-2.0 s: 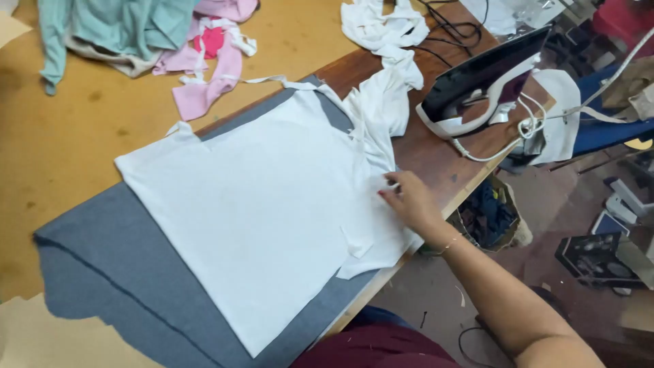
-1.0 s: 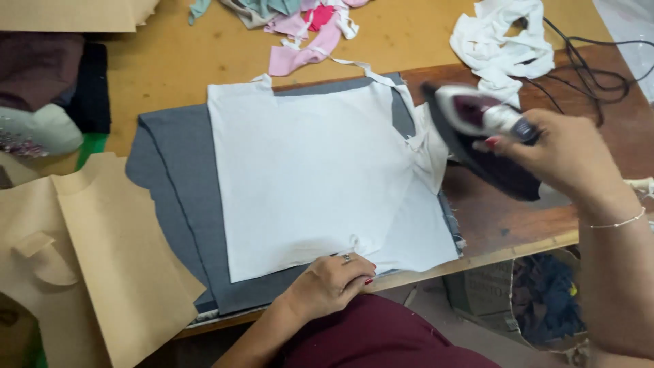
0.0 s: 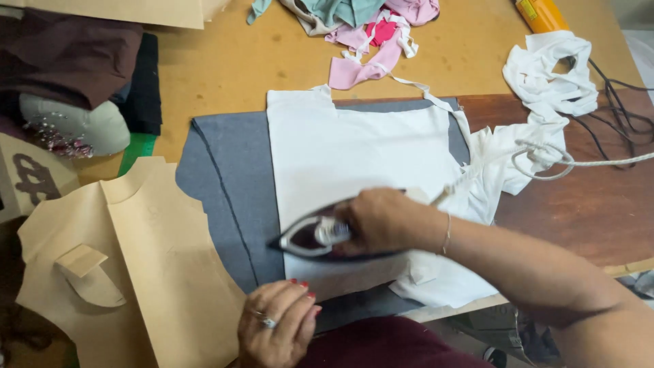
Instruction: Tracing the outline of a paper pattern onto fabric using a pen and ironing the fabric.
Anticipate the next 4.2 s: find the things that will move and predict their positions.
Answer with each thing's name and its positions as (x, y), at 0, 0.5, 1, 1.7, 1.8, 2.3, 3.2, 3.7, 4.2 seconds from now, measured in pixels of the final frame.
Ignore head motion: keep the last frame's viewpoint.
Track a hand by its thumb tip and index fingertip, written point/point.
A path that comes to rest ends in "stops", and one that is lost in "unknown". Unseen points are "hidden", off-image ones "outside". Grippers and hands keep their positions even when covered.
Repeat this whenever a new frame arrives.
purple and white steam iron: (332, 233) (448, 210) (386, 162) (426, 169) (425, 166) (433, 184) (504, 280) outside hidden
left hand: (316, 307)/(314, 294) (338, 171)/(312, 145) (320, 157)/(296, 127) (369, 192)/(363, 192) (446, 274)/(429, 267) (411, 268)/(426, 274) (381, 265)/(373, 221) (391, 319)/(404, 280) (363, 332)/(357, 312)
right hand: (336, 249)/(346, 225) (448, 197)/(468, 191) (386, 151)/(406, 144) (419, 158)/(446, 155) (413, 153)/(440, 150) (423, 184)/(437, 168) (516, 293)/(518, 271) outside unknown

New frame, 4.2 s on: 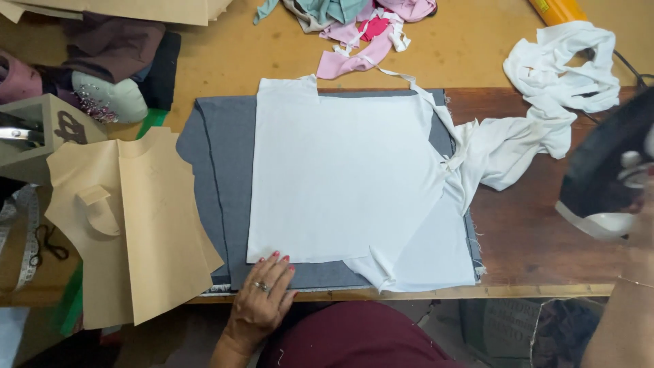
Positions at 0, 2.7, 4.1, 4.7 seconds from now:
brown paper bodice pattern with deep neckline: (128, 225) (111, 229) (322, 156) (330, 160)
left hand: (296, 288)/(293, 269) (186, 308)/(181, 262) (308, 211)/(305, 182) (323, 210)/(311, 169)

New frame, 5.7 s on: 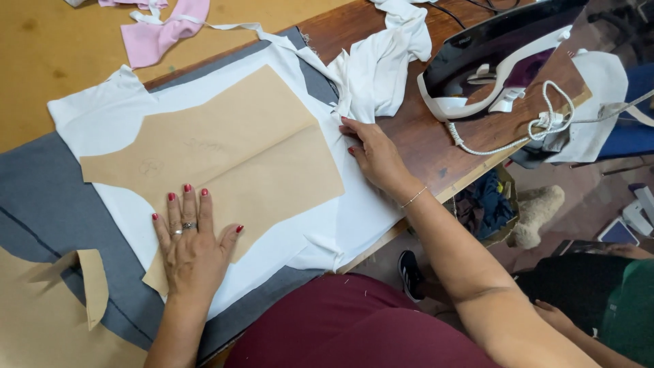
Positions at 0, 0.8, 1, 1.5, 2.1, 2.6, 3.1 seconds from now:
brown paper bodice pattern with deep neckline: (225, 172) (110, 184) (2, 227) (192, 188) (206, 174) (212, 167) (216, 170)
left hand: (240, 227)/(204, 194) (194, 366)/(131, 167) (45, 235)/(60, 286) (122, 201)/(117, 216) (126, 186)/(123, 189) (131, 184)/(118, 193) (146, 180)/(127, 181)
right hand: (353, 148)/(344, 119) (292, 229)/(249, 193) (156, 341)/(108, 252) (273, 211)/(263, 173) (311, 182)/(304, 158) (343, 135)/(350, 136) (344, 134)/(337, 125)

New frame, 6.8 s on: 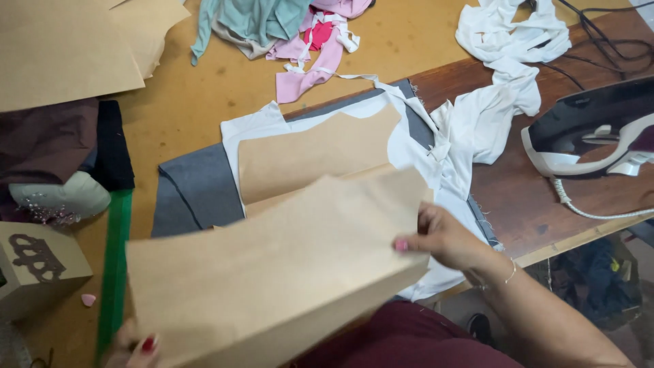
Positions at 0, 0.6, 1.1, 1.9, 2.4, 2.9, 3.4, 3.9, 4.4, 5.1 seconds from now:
brown paper bodice pattern with shallow neckline: (281, 266) (315, 158) (315, 179) (310, 174) (320, 170) (320, 173) (331, 172) stops
left hand: (153, 336)/(152, 333) (230, 182)/(230, 185) (252, 186)/(242, 191) (345, 214)/(315, 172) (334, 213)/(301, 175) (335, 216)/(301, 177) (334, 217)/(302, 179) (337, 216)/(305, 177) stops
right hand: (395, 247)/(387, 219) (383, 161)/(392, 132) (376, 148)/(393, 129) (377, 149)/(395, 131) (382, 143)/(399, 128) (396, 139)/(399, 127) (404, 191)/(415, 161) (377, 239)/(386, 198) stops

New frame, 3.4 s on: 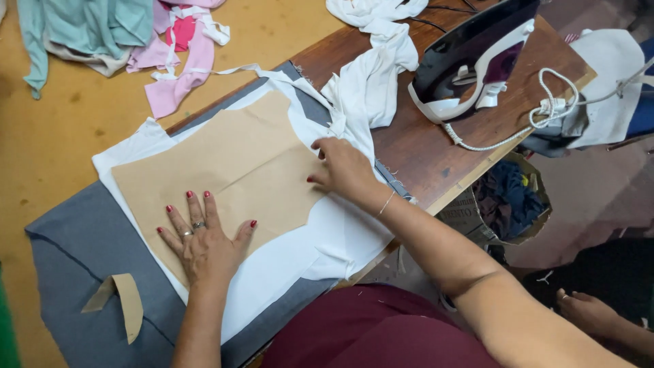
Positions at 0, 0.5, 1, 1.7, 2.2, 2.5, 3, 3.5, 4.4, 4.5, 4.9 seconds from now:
brown paper bodice pattern with shallow neckline: (220, 184) (220, 184) (220, 184) (220, 184) (236, 184) (243, 184) (244, 183) (236, 191) outside outside hidden
left hand: (252, 225)/(206, 196) (254, 223)/(209, 194) (256, 220)/(212, 191) (253, 221)/(208, 191) (191, 215)/(148, 219) (187, 213)/(141, 226) (175, 211)/(152, 220) (160, 206)/(136, 184) outside outside (231, 215)/(202, 183)
right hand: (313, 179)/(315, 146) (300, 234)/(299, 190) (299, 236)/(301, 189) (300, 233)/(302, 191) (300, 231)/(303, 190) (304, 231)/(306, 187) (308, 230)/(309, 186) (306, 222)/(312, 181) (293, 270)/(275, 238) (296, 266)/(278, 240) (257, 231)/(240, 210)

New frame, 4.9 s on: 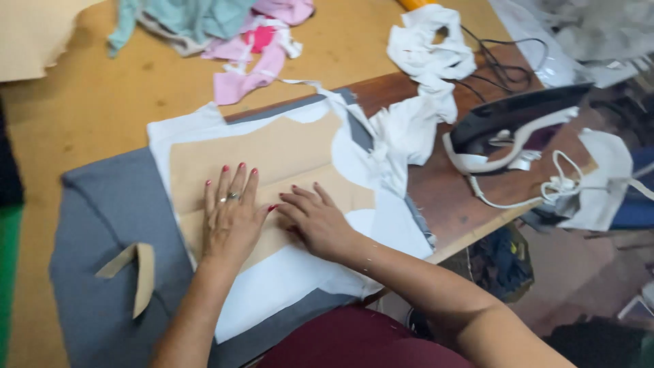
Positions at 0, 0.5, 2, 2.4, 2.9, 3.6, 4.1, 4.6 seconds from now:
right hand: (288, 232)/(279, 207) (326, 208)/(332, 170) (391, 205)/(390, 199) (378, 206)/(379, 193) (379, 202)/(381, 187) (382, 183)/(388, 175) (379, 173)/(384, 175) (364, 172)/(362, 168)

